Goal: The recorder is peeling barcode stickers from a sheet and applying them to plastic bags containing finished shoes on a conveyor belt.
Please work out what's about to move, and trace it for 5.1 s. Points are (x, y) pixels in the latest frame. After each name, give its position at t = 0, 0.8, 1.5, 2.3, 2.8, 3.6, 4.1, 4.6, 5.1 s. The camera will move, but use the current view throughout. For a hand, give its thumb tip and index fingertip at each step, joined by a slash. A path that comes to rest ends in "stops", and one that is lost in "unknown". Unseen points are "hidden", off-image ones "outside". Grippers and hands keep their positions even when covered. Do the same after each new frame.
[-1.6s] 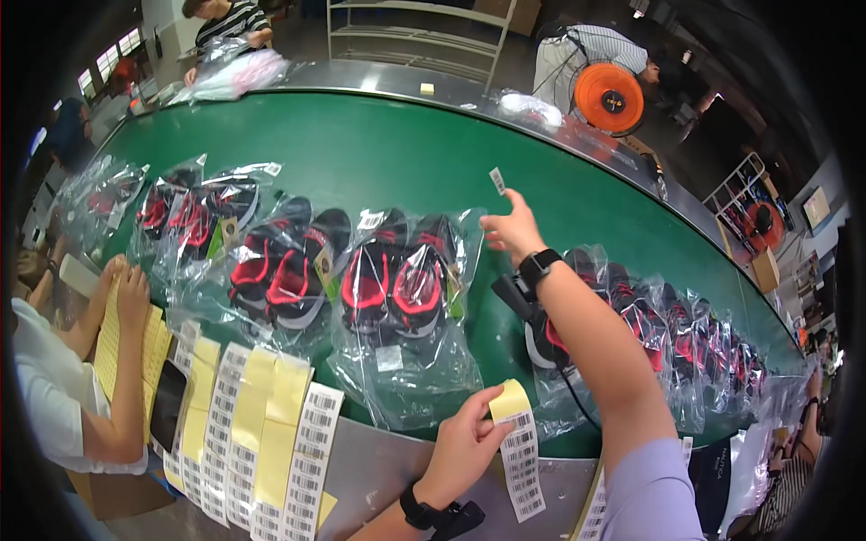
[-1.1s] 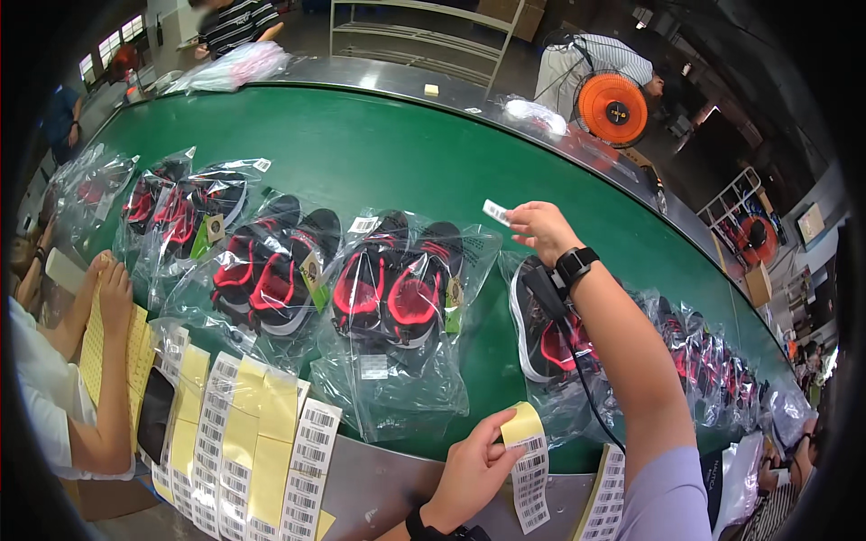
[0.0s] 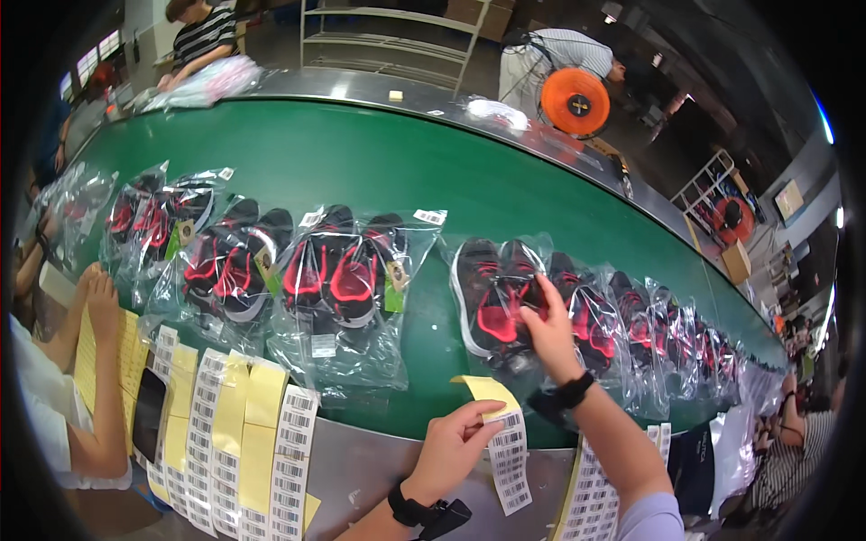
barcode sticker strip with yellow backing: (505, 440) (502, 437) (515, 437) (549, 446) (556, 441) (563, 437) (558, 464) (562, 450) (569, 438)
bagged pair of black and red shoes: (501, 308) (452, 314) stops
bagged pair of black and red shoes: (585, 322) (585, 322) (585, 322) (585, 322) (585, 322) (579, 317) (515, 302) (496, 302) (535, 313)
white barcode sticker: hidden hidden (527, 422) (546, 221) (528, 220) (509, 237) stops
left hand: (493, 429)/(494, 405) (501, 428)/(504, 410) (521, 425)/(522, 411) (553, 449)/(547, 417) (565, 444)/(557, 413) (565, 439)/(562, 408) (569, 447)/(570, 428) (566, 432)/(561, 408) (569, 419)/(564, 399)
right hand: (517, 307)/(528, 276) (522, 428)/(521, 405) (541, 425)/(545, 421) (516, 249)/(533, 224) (525, 220)/(530, 212) (583, 279)/(592, 255) (546, 292)/(541, 286) (548, 253)/(552, 258) (595, 360)/(592, 359)

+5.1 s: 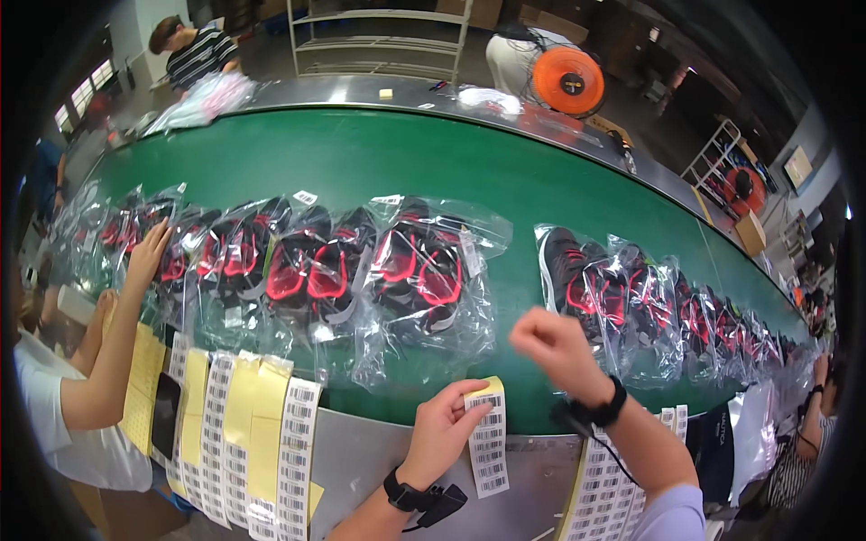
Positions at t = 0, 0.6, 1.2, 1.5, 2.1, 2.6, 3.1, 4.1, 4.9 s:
barcode sticker strip with yellow backing: (487, 433) (508, 435) (530, 421) (537, 422) (535, 420) (553, 462) (553, 441) (554, 418) (571, 419)
bagged pair of black and red shoes: (582, 291) (582, 291) (582, 291) (582, 291) (582, 291) (537, 294) (522, 293) stops
white barcode sticker: hidden (503, 404) (486, 236) (485, 222) (501, 213) stops
white barcode sticker: hidden hidden hidden hidden hidden hidden (564, 417) (619, 245) (593, 225)
left hand: (485, 409)/(483, 385) (512, 412)/(506, 385) (528, 413)/(514, 378) (534, 416)/(520, 380) (535, 416)/(522, 381) (560, 456)/(566, 429) (547, 424)/(549, 411) (550, 417)/(538, 384) (571, 421)/(561, 393)
right hand: (515, 337)/(515, 336) (530, 403)/(530, 399) (512, 236)/(523, 236) (506, 219)/(515, 220) (551, 227)/(557, 196) (535, 292)/(546, 259) (570, 415)/(570, 406) (601, 273)/(610, 249) (588, 224)/(592, 220)

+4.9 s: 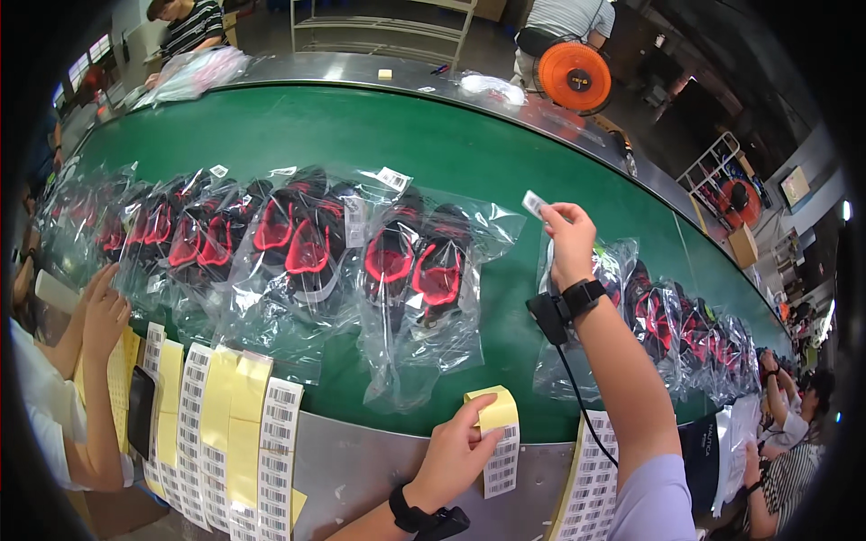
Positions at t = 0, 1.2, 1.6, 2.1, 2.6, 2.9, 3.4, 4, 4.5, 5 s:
barcode sticker strip with yellow backing: (499, 433) (518, 442) (524, 441) (538, 439) (546, 439) (548, 438) (565, 392) (570, 415) (567, 405) (569, 404)
bagged pair of black and red shoes with green tag: (595, 304) (554, 288) (492, 277) (494, 276) (513, 279) stops
white barcode sticker: (536, 204) (499, 206) stops
white barcode sticker: hidden hidden hidden hidden hidden hidden hidden (612, 412) (654, 288) (619, 283)
left hand: (499, 435)/(491, 400) (518, 442)/(511, 408) (522, 445)/(516, 411) (534, 442)/(531, 406) (546, 436)/(546, 421) (546, 439)/(547, 423) (556, 434)/(550, 402) (569, 425)/(565, 405) (575, 424)/(573, 417) (578, 425)/(576, 418)
right hand: (541, 207)/(548, 203) (571, 291)/(579, 276) (561, 251)/(556, 256) (570, 275)/(569, 283) (567, 427)/(570, 421) (572, 437)/(576, 432) (605, 342)/(605, 342) (595, 401)/(599, 397) (606, 268)/(607, 268) (571, 265)/(575, 266)

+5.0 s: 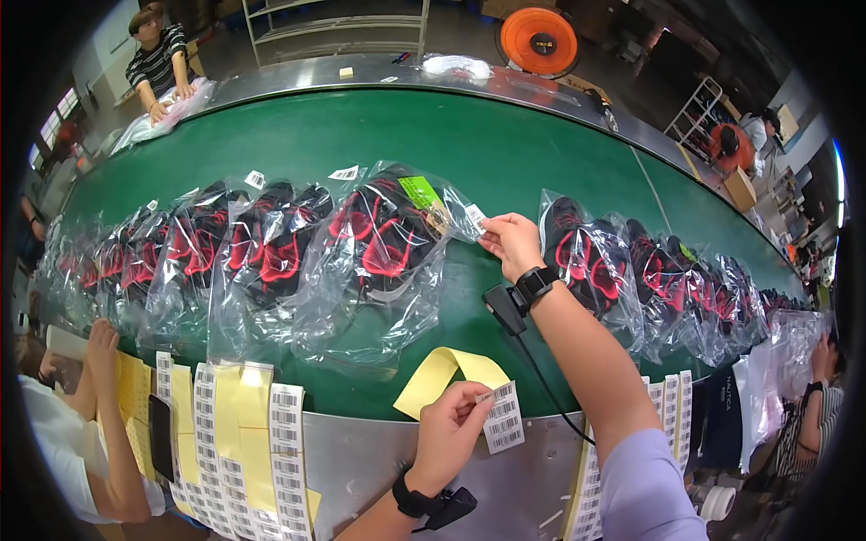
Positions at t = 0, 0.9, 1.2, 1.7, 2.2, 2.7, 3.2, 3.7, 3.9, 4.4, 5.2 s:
barcode sticker strip with yellow backing: (476, 376) (491, 372) (498, 370) (512, 368) (508, 378) (534, 378) (562, 393) (567, 390) (571, 389) stops
bagged pair of black and red shoes: (586, 264) (586, 264) (586, 264) (586, 268) (536, 277) stops
bagged pair of black and red shoes: (656, 284) (656, 284) (656, 284) (656, 284) (656, 284) (656, 284) (656, 284) (656, 284) (656, 284) (656, 284) (592, 267)
white barcode sticker: (476, 218) (490, 223) (490, 228) (517, 217) (517, 217) (517, 217) (517, 217) (517, 217) (517, 217) hidden hidden
white barcode sticker: hidden hidden hidden hidden hidden (585, 399) (581, 186) (604, 219) (597, 217) (577, 238) (554, 214)
left hand: (490, 401)/(489, 393) (509, 402)/(507, 394) (521, 402)/(519, 394) (537, 398)/(535, 387) (522, 397)/(518, 384) (549, 403)/(541, 378) (578, 417)/(575, 396) (586, 411)/(583, 392) (588, 410)/(584, 391) (589, 413)/(584, 389) (583, 405)/(584, 390)
right hand: (484, 219)/(490, 219) (461, 213)/(467, 218) (464, 219)/(472, 221) (612, 258)/(618, 240) (544, 325)/(543, 303) (581, 397)/(583, 393) (557, 208)/(569, 190) (586, 245)/(592, 226) (594, 212)/(595, 215) (577, 236)/(578, 212) (589, 269)/(588, 244)

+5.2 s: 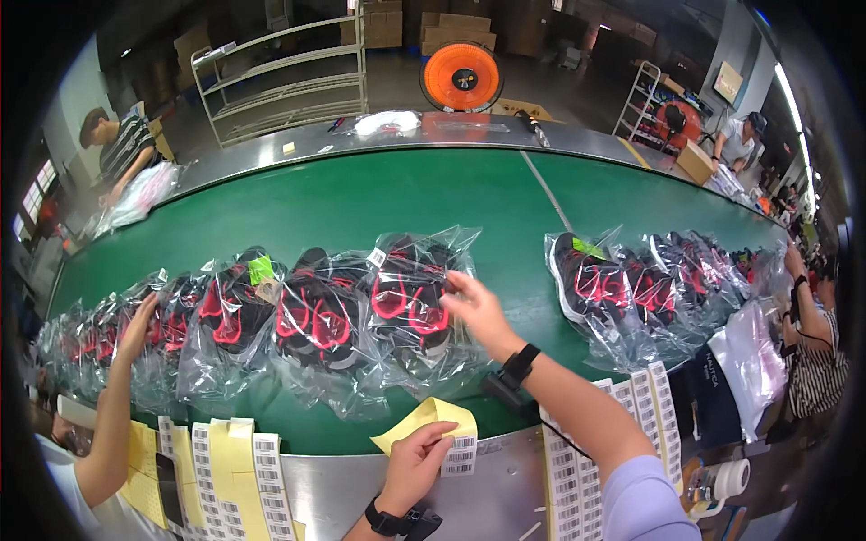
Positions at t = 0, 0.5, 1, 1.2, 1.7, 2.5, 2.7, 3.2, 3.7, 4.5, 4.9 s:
barcode sticker strip with yellow backing: (440, 422) (439, 422) (442, 421) (448, 421) (458, 420) (468, 414) (478, 407) (495, 405) (492, 403) (493, 390) (511, 388)
white barcode sticker: hidden hidden hidden hidden hidden hidden hidden (514, 411) (518, 411) (541, 318) (477, 243)
left hand: (449, 441)/(452, 426) (459, 445)/(462, 430) (465, 441)/(468, 427) (472, 441)/(476, 426) (482, 439)/(486, 424) (481, 426)/(481, 410) (491, 419)/(491, 403) (509, 423)/(506, 406) (517, 419)/(512, 404) (525, 414)/(502, 386) (541, 412)/(518, 384)
right hand: (446, 300)/(450, 273) (469, 240)/(474, 245) (471, 245)/(475, 249) (465, 240)/(475, 244) (470, 238)/(476, 242) (500, 351)/(509, 360) (513, 419)/(523, 420) (531, 411)/(532, 404) (537, 407)/(536, 397) (556, 311)/(561, 309) (478, 237)/(485, 240)

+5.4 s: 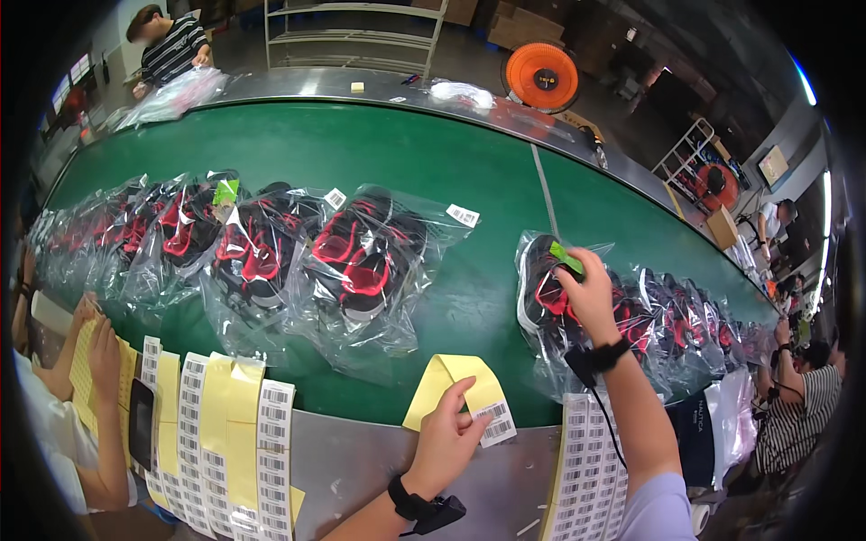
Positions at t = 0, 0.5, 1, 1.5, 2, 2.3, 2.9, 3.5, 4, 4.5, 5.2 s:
barcode sticker strip with yellow backing: (460, 381) (475, 384) (487, 384) (492, 382) (480, 384) (482, 384) (474, 373) (472, 366) (490, 372) (533, 402) (515, 385)
bagged pair of black and red shoes with green tag: (558, 298) (486, 287) (487, 290) (488, 286) (488, 286) (461, 286) (446, 288) (454, 282) (456, 289) stops
white barcode sticker: (463, 215) (463, 215) (458, 215) (440, 222) stops
white barcode sticker: hidden hidden hidden hidden hidden hidden hidden hidden hidden (546, 427) (562, 408)
left hand: (484, 421)/(469, 382) (490, 423)/(474, 384) (503, 427)/(491, 388) (515, 424)/(502, 388) (492, 415)/(478, 379) (497, 414)/(480, 379) (506, 424)/(492, 387) (511, 415)/(501, 381) (517, 417)/(519, 397) (542, 436)/(545, 417) (534, 425)/(527, 396)
right hand: (556, 273)/(573, 243) (487, 290)/(507, 255) (451, 216)/(457, 230) (512, 202)/(516, 208) (501, 213)/(499, 213) (475, 212)/(479, 211) (510, 231)/(510, 236) (523, 253)/(524, 257) (541, 403)/(536, 380) (563, 428)/(560, 415) (579, 406)/(584, 402)

